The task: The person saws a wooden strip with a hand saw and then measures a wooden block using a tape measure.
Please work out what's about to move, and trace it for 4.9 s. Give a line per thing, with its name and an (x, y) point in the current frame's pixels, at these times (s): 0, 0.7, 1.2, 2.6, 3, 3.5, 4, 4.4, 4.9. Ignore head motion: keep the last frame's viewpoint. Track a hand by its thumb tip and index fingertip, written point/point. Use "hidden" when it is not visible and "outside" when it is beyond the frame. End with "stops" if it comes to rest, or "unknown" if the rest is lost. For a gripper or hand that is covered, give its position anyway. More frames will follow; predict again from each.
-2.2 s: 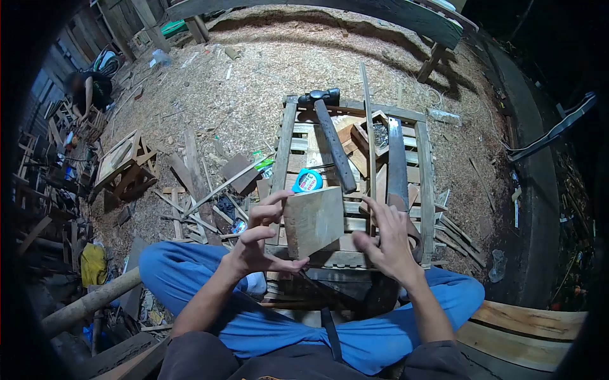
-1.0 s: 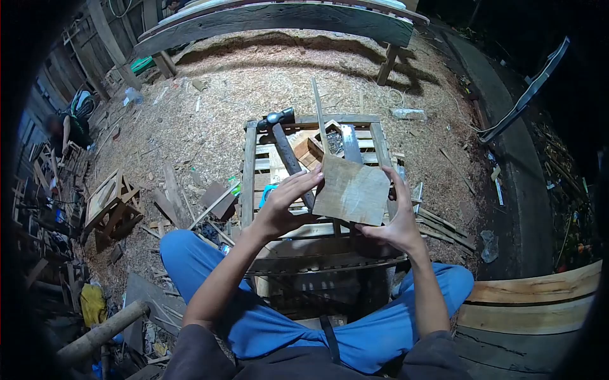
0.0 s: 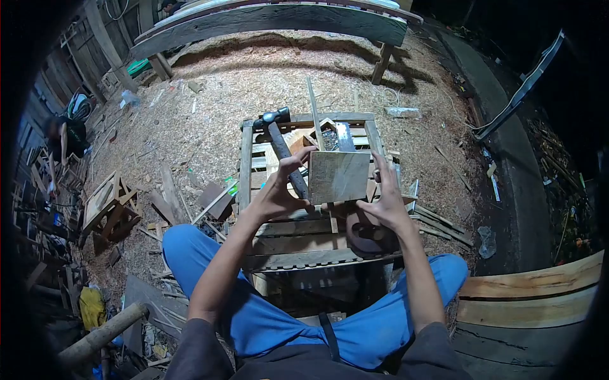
rectangular wooden block: (339, 177) (335, 179) (338, 183) (338, 185) (336, 188) (331, 199) (329, 200) (336, 188) (337, 189)
left hand: (316, 206)/(307, 163) (309, 201)/(298, 158) (306, 215)/(305, 160) (319, 206)/(308, 167) (313, 191)/(306, 170) (310, 186)/(310, 173) (308, 182)/(303, 167) (312, 195)/(308, 175) (321, 198)/(320, 167)
right hand: (358, 203)/(376, 152) (354, 209)/(372, 154) (357, 214)/(375, 158) (351, 210)/(370, 179) (348, 204)/(360, 186) (347, 200)/(359, 179) (344, 204)/(356, 176) (348, 201)/(365, 174) (345, 203)/(362, 185)

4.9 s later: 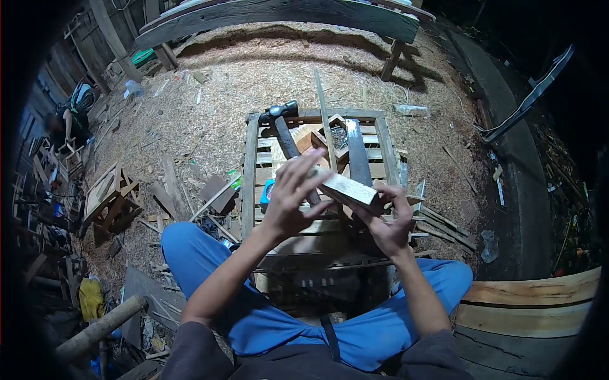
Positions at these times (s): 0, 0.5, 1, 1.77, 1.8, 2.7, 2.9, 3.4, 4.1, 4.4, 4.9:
rectangular wooden block: (346, 191) (340, 205) (336, 198) (343, 182) (342, 182) (342, 192) (340, 192) (345, 190) (344, 191) (340, 190) (329, 201)
left hand: (329, 200)/(330, 168) (340, 237)/(330, 168) (340, 237)/(324, 162) (322, 222)/(290, 151) (321, 222)/(288, 150) (318, 231)/(295, 160) (316, 233)/(296, 164) (318, 227)/(295, 157) (323, 225)/(305, 165) (315, 201)/(292, 150) (300, 217)/(294, 187)
right hand: (354, 206)/(373, 189) (338, 233)/(371, 175) (337, 232)/(353, 198) (374, 197)/(378, 180) (376, 197)/(379, 179) (354, 225)/(381, 168) (360, 230)/(378, 168) (362, 226)/(383, 160) (363, 224)/(382, 161) (358, 216)/(377, 166) (350, 213)/(356, 187)

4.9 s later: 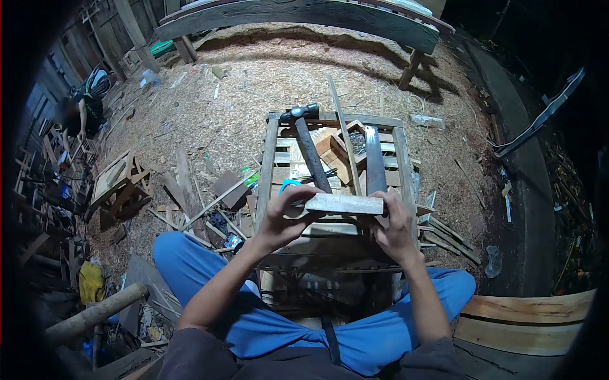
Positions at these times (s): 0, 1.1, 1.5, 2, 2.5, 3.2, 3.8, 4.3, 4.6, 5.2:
rectangular wooden block: (344, 205) (323, 237) (325, 237) (314, 228) stops
long thin wooden strip: (350, 155) (350, 155) (350, 155) (350, 155) (350, 155) (350, 155) (350, 155) (349, 150) (330, 159) (327, 159)
small wooden offcut: hidden (348, 209) (361, 207) (359, 210) (332, 200) (270, 166) hidden hidden hidden (348, 143)
left hand: (317, 218)/(314, 188) (307, 265)/(305, 242) (315, 264)/(325, 217) (304, 254)/(318, 204) (311, 218)/(314, 197) (261, 176)/(255, 157) (275, 169)/(274, 155) (308, 167)/(312, 157) (312, 168)/(315, 155) (319, 181)/(324, 169)
right hand: (365, 217)/(373, 193) (357, 218)/(350, 205) (367, 222)/(362, 205) (360, 215)/(365, 207) (337, 207)/(341, 198) (271, 163)/(274, 160) (319, 157)/(325, 153) (345, 163)/(348, 155) (335, 156)/(341, 151) (328, 191)/(341, 178)

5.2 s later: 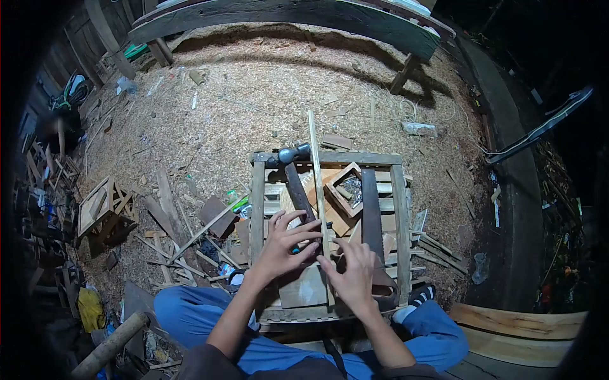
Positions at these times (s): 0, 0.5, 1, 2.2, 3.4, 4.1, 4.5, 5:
long thin wooden strip: (321, 209) (338, 207) (372, 211) (205, 261) (229, 270) (332, 257) (360, 269) (375, 292)
blue and pink tape measure: (296, 250) (296, 250) (296, 250) (296, 250) (343, 264) (396, 272) (416, 273) (415, 261)
left hand: (315, 247)/(320, 233) (324, 297)/(332, 272) (314, 313)/(315, 279) (255, 282)/(272, 272) (277, 283)/(287, 272) (342, 290)/(355, 280) (380, 297)/(401, 281) (394, 283)/(396, 265)
right hand: (325, 257)/(338, 241) (356, 282)/(363, 266) (376, 291)/(382, 275) (291, 280)/(293, 268) (352, 283)/(343, 273) (406, 296)/(408, 272) (437, 290)/(433, 275) (420, 276)/(432, 257)

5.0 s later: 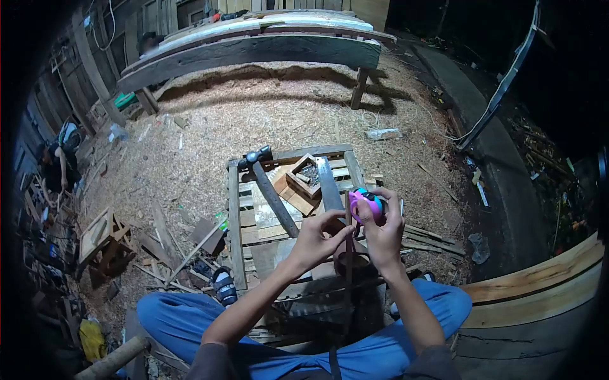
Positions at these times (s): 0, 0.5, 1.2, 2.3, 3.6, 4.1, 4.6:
long thin wooden strip: (349, 261) (341, 266) (322, 271) (307, 247) (305, 251) (313, 256) (312, 256)
blue and pink tape measure: (365, 205) (349, 218) (325, 236) (324, 258) (315, 264) (325, 264) (326, 264)
left hand: (351, 229)/(349, 214) (334, 231)/(333, 206) (305, 244)/(306, 221) (300, 229)/(297, 221) (295, 226)/(294, 216) (303, 239)/(301, 214) (301, 240)/(300, 215)
right hand: (361, 202)/(374, 191) (343, 216)/(355, 202) (311, 236)/(322, 220) (310, 260)/(307, 241) (305, 267)/(302, 241) (314, 266)/(309, 237) (314, 266)/(309, 238)

